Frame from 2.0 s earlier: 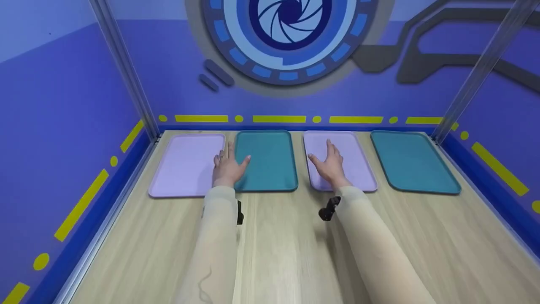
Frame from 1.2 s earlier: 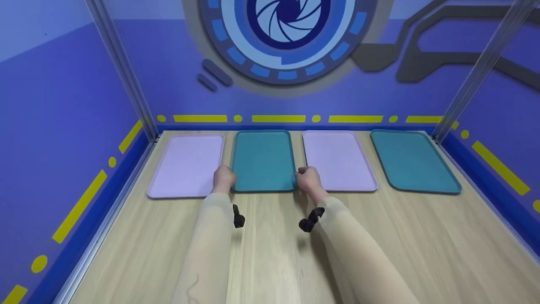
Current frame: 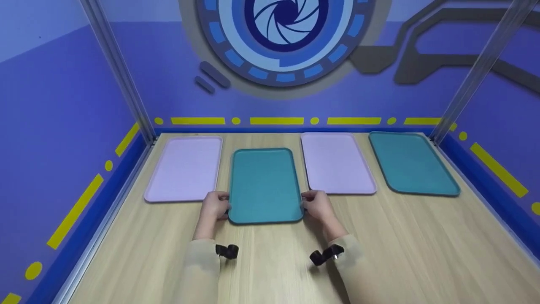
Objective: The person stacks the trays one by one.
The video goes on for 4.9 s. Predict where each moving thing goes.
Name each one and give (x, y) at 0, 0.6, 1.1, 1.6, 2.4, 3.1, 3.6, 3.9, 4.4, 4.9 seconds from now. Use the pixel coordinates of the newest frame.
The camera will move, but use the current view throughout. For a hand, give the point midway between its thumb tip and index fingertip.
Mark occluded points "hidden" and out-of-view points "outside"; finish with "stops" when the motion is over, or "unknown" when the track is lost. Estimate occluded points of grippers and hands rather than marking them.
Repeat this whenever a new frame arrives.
lavender tray: (337, 161) (337, 161) (337, 161) (337, 161) (337, 161) (337, 162) (337, 162) (334, 161) (317, 159) (293, 165)
left hand: (231, 202) (232, 204) (232, 204) (232, 204) (232, 205) (232, 205) (233, 204) (233, 205) (233, 205) (240, 187)
right hand: (305, 202) (305, 206) (306, 206) (330, 191) (376, 183) (375, 183) (374, 182) (372, 184) (357, 184) (335, 186)

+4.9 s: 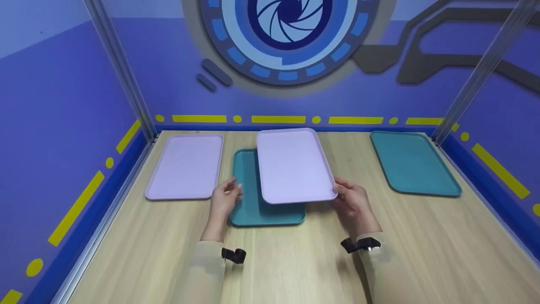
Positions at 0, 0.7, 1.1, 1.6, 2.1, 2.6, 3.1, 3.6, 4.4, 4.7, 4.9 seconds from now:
lavender tray: (294, 164) (271, 174) (267, 179) (267, 183) (267, 182) (268, 183) (269, 182) (269, 182) (280, 182) stops
left hand: (241, 185) (239, 192) (235, 199) (234, 199) (233, 201) (233, 200) (234, 201) (234, 201) (231, 197) (202, 183) (176, 179)
right hand: (336, 185) (310, 195) (307, 200) stops

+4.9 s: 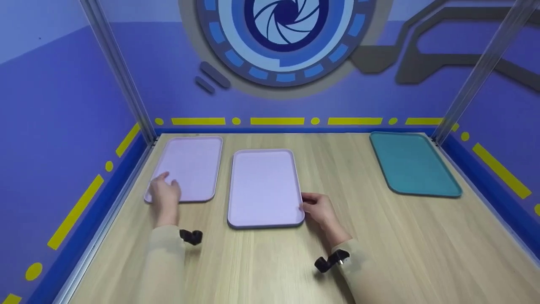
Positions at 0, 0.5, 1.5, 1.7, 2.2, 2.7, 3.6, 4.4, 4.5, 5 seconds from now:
lavender tray: (185, 168) (186, 169) (187, 177) (189, 177) (185, 175) (196, 164) (246, 171) (264, 182) stops
left hand: (174, 182) (155, 192) (154, 202) (156, 203) (153, 198) (165, 191) (212, 196) (232, 204) stops
right hand: (304, 203) (304, 203) (304, 203) (304, 203) (304, 203) (304, 203) (295, 193) (303, 197) stops

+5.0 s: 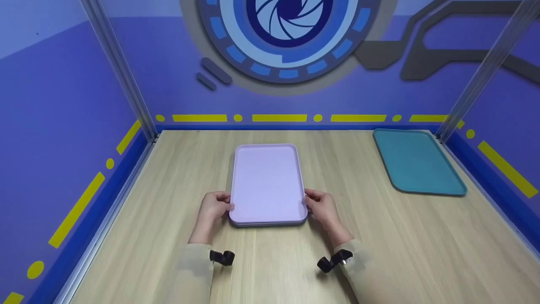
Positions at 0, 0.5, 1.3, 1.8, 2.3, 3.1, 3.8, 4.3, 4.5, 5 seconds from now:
teal tray: (418, 160) (418, 160) (418, 160) (418, 160) (418, 160) (418, 160) (418, 161) (399, 168) (390, 172) (370, 179)
right hand: (307, 197) (306, 198) (307, 198) (307, 198) (307, 198) (370, 180) (398, 190) (382, 199) (371, 204) (351, 214)

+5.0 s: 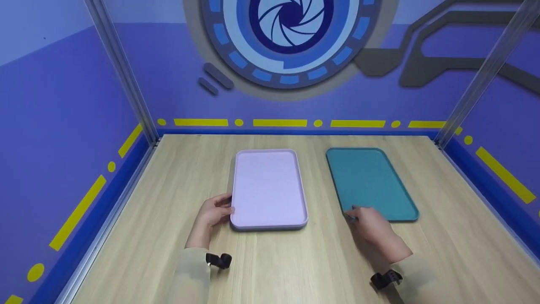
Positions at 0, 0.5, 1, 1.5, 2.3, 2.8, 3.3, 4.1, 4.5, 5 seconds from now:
teal tray: (370, 183) (361, 188) (360, 189) (360, 189) (360, 190) (361, 189) (359, 188) (331, 174) (309, 178) (283, 183)
left hand: (236, 205) (236, 205) (236, 205) (236, 205) (236, 205) (236, 205) (236, 205) (236, 204) (237, 190) (248, 194)
right hand: (351, 219) (343, 226) (342, 227) (387, 189) (397, 197) (395, 191) (394, 191) (368, 182) (346, 183) (323, 185)

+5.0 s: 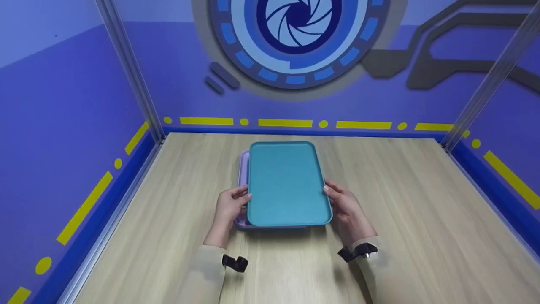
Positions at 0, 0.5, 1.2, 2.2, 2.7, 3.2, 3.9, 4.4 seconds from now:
teal tray: (287, 183) (274, 180) (272, 185) stops
left hand: (253, 193) (240, 191) stops
right hand: (327, 186) (314, 191) stops

